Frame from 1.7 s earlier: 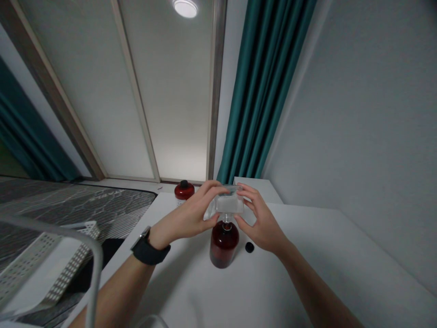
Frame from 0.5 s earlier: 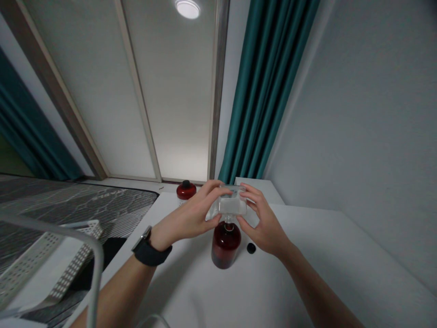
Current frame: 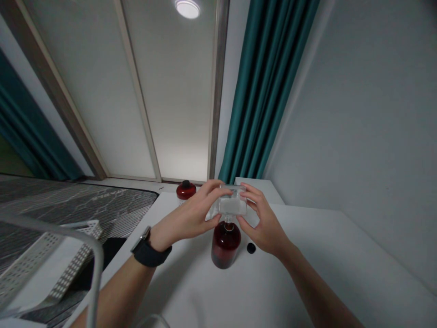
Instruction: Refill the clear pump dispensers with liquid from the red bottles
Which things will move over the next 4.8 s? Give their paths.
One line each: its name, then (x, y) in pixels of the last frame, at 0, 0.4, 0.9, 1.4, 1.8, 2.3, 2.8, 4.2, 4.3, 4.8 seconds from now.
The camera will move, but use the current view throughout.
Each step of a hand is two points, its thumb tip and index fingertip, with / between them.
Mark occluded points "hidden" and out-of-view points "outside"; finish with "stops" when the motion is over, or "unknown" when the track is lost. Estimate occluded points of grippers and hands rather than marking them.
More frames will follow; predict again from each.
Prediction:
left hand: (219, 215)/(234, 194) (219, 214)/(234, 195) (218, 214)/(233, 195) (217, 214)/(234, 194) (216, 214)/(234, 195) (216, 214)/(235, 196) (216, 214)/(235, 195) (215, 215)/(234, 202) stops

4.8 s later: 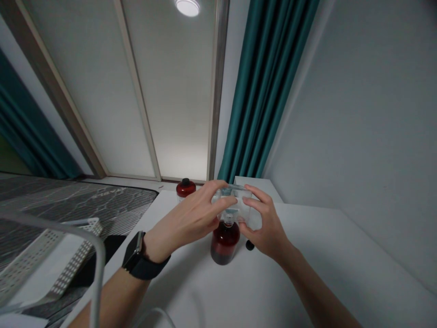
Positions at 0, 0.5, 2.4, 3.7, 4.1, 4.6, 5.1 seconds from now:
clear square dispenser bottle: (232, 203) (232, 204) (222, 190) (231, 199) (231, 202) stops
left hand: (212, 209)/(234, 201) (214, 214)/(234, 202) (214, 204)/(215, 178) (220, 212)/(228, 184) (219, 214)/(229, 188) (219, 215)/(231, 190) (219, 214)/(234, 192)
right hand: (244, 215)/(242, 201) (244, 218)/(242, 201) (238, 236)/(235, 205) (235, 214)/(238, 185) (236, 220)/(239, 186) (238, 222)/(240, 187) (238, 224)/(242, 188)

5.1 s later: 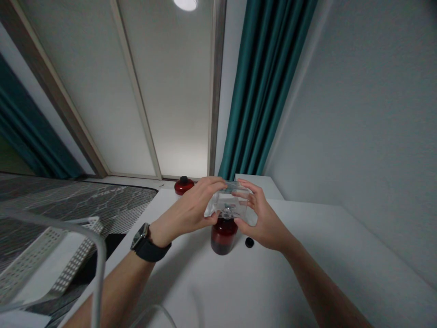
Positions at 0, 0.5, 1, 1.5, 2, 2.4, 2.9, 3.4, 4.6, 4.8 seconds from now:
clear square dispenser bottle: (230, 200) (231, 200) (231, 200) (230, 196) (230, 199) (231, 200) (230, 200) (226, 194) (197, 223) (195, 225)
left hand: (217, 210)/(231, 188) (217, 209)/(231, 190) (217, 209)/(231, 189) (216, 209)/(227, 180) (217, 208)/(227, 187) (219, 208)/(228, 191) (218, 209)/(229, 188) (216, 208)/(222, 177) (191, 225)/(189, 209) (191, 224)/(190, 212)
right hand: (236, 219)/(239, 184) (236, 221)/(241, 185) (237, 220)/(240, 184) (234, 211)/(238, 182) (235, 219)/(240, 185) (236, 221)/(240, 187) (236, 219)/(240, 185) (238, 205)/(243, 179) (229, 260)/(215, 255) (229, 257)/(216, 250)

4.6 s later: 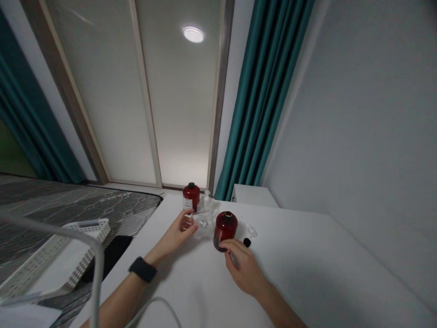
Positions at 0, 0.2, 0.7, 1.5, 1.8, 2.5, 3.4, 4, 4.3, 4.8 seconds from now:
clear square dispenser bottle: (202, 223) (200, 225) (205, 233) (219, 251) (217, 250) (220, 252) (223, 254) (223, 263) (226, 262) (226, 263)
uncapped red bottle: (225, 231) (225, 228) (227, 219) stops
white pump head with tube: (251, 231) (251, 231) (251, 231) (251, 231) (251, 231) (253, 233) (249, 235) (232, 249) stops
left hand: (198, 223)/(195, 212) (197, 223)/(196, 214) (201, 229)/(203, 221) (210, 266)/(216, 238) (211, 262)/(214, 237) (210, 263)/(215, 238) (213, 269)/(217, 237) (221, 278)/(225, 246) stops
right hand: (229, 254)/(218, 249) (230, 253)/(218, 246) (227, 255)/(228, 228) (224, 270)/(224, 235) (243, 241)/(237, 237) (254, 237)/(246, 227) (259, 231)/(249, 230) (227, 251)/(222, 245) (229, 252)/(228, 230) (232, 253)/(226, 233)

